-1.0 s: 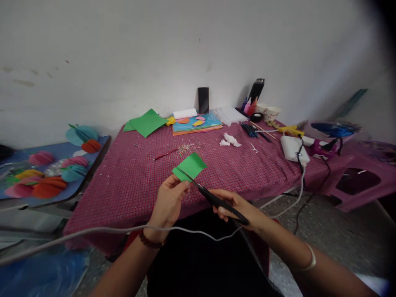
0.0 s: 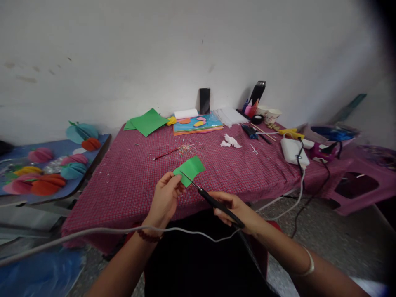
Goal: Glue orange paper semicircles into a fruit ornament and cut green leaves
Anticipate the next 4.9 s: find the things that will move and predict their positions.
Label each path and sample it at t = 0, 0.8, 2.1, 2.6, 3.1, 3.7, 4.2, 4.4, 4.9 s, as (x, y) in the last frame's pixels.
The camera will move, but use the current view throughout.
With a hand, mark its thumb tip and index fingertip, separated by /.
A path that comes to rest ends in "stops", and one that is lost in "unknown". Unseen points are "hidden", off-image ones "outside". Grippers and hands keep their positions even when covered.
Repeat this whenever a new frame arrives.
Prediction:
black-handled scissors: (205, 195) (206, 195) (209, 195) (209, 196) (206, 193) (223, 176) (207, 197) (203, 202) (201, 200)
folded green paper offcut: (194, 167) (201, 171) (196, 191) (198, 193) (194, 186) (198, 178) stops
left hand: (183, 175)/(177, 180) (191, 179)/(186, 185) (189, 177)/(184, 183) (193, 180)/(186, 185) (191, 177)/(185, 182) (181, 172)/(179, 174) (179, 177)/(171, 176) (183, 179)/(174, 177) (185, 179)/(176, 176)
right hand: (211, 213)/(202, 195) (213, 212)/(203, 195) (223, 213)/(207, 198) (220, 211)/(206, 200) (213, 205)/(203, 195) (225, 193)/(218, 175) (213, 222)/(202, 193) (214, 231)/(199, 199) (211, 226)/(198, 205)

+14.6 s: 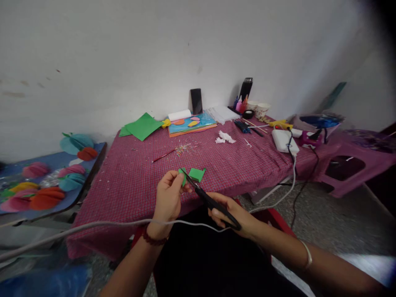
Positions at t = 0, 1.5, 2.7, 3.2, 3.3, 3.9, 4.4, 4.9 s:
black-handled scissors: (204, 195) (208, 177) (225, 156) stops
green paper leaf piece: (183, 177) (188, 177) (191, 197) (192, 196) (193, 196) (192, 197) (194, 192) (197, 188)
left hand: (186, 173)/(182, 180) (190, 175)/(187, 180) (197, 189)/(199, 194) (198, 190)/(199, 196) (198, 190)/(199, 195) (199, 189)/(198, 194) (197, 181)/(198, 192) (199, 187)/(194, 191)
right hand: (211, 213)/(200, 199) (210, 187)/(205, 176) (194, 192)/(192, 188) (196, 193)/(192, 188) (196, 192)/(193, 188) (195, 192)/(193, 188) (198, 188)/(202, 188) (202, 179)/(201, 187)

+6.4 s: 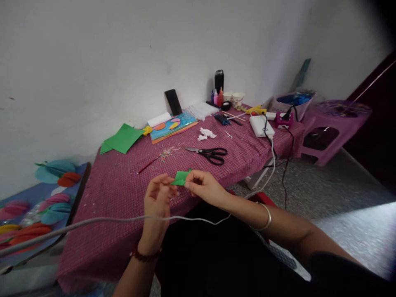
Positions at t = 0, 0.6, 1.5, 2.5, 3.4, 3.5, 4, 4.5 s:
black-handled scissors: (209, 153) (207, 153) (177, 195) (178, 196) (176, 197) (176, 197) (176, 197) (180, 195)
green paper leaf piece: (178, 181) (161, 182) (136, 186) (146, 186) (146, 186) (146, 186) (145, 186) (150, 188)
left hand: (170, 185)/(167, 179) (165, 184)/(162, 188) (146, 186)/(143, 187) (155, 187)/(153, 190) (154, 186)/(152, 189) (154, 186)/(152, 189) (154, 186)/(152, 190) (155, 188)/(156, 191)
right hand: (182, 186)/(188, 188) (215, 159)/(211, 156) (194, 218)/(174, 193) (189, 217)/(175, 196) (185, 217)/(174, 197) (185, 217)/(174, 197) (185, 216)/(175, 196) (194, 214)/(178, 195)

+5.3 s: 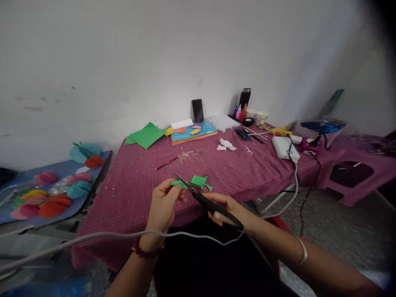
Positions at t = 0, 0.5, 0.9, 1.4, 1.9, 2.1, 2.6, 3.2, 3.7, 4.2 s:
black-handled scissors: (201, 198) (201, 198) (201, 198) (200, 198) (205, 199) (204, 199) (220, 185) (241, 167) stops
green paper leaf piece: (178, 183) (178, 183) (178, 183) (178, 182) (178, 185) (178, 185) (181, 185) (192, 191) (203, 197) (203, 195)
left hand: (182, 185)/(182, 188) (181, 184)/(182, 189) (182, 184)/(182, 188) (182, 182)/(182, 189) (182, 185)/(180, 193) (182, 186)/(180, 194) (184, 187)/(184, 193) (192, 192)/(198, 187) (202, 199)/(212, 193) (204, 202)/(209, 189)
right hand: (213, 218)/(196, 198) (214, 217)/(196, 197) (212, 217)/(196, 198) (212, 217)/(196, 198) (213, 218)/(198, 199) (214, 217)/(198, 199) (220, 194)/(211, 178) (221, 181)/(212, 190) (211, 196)/(211, 203) (207, 197)/(210, 200)

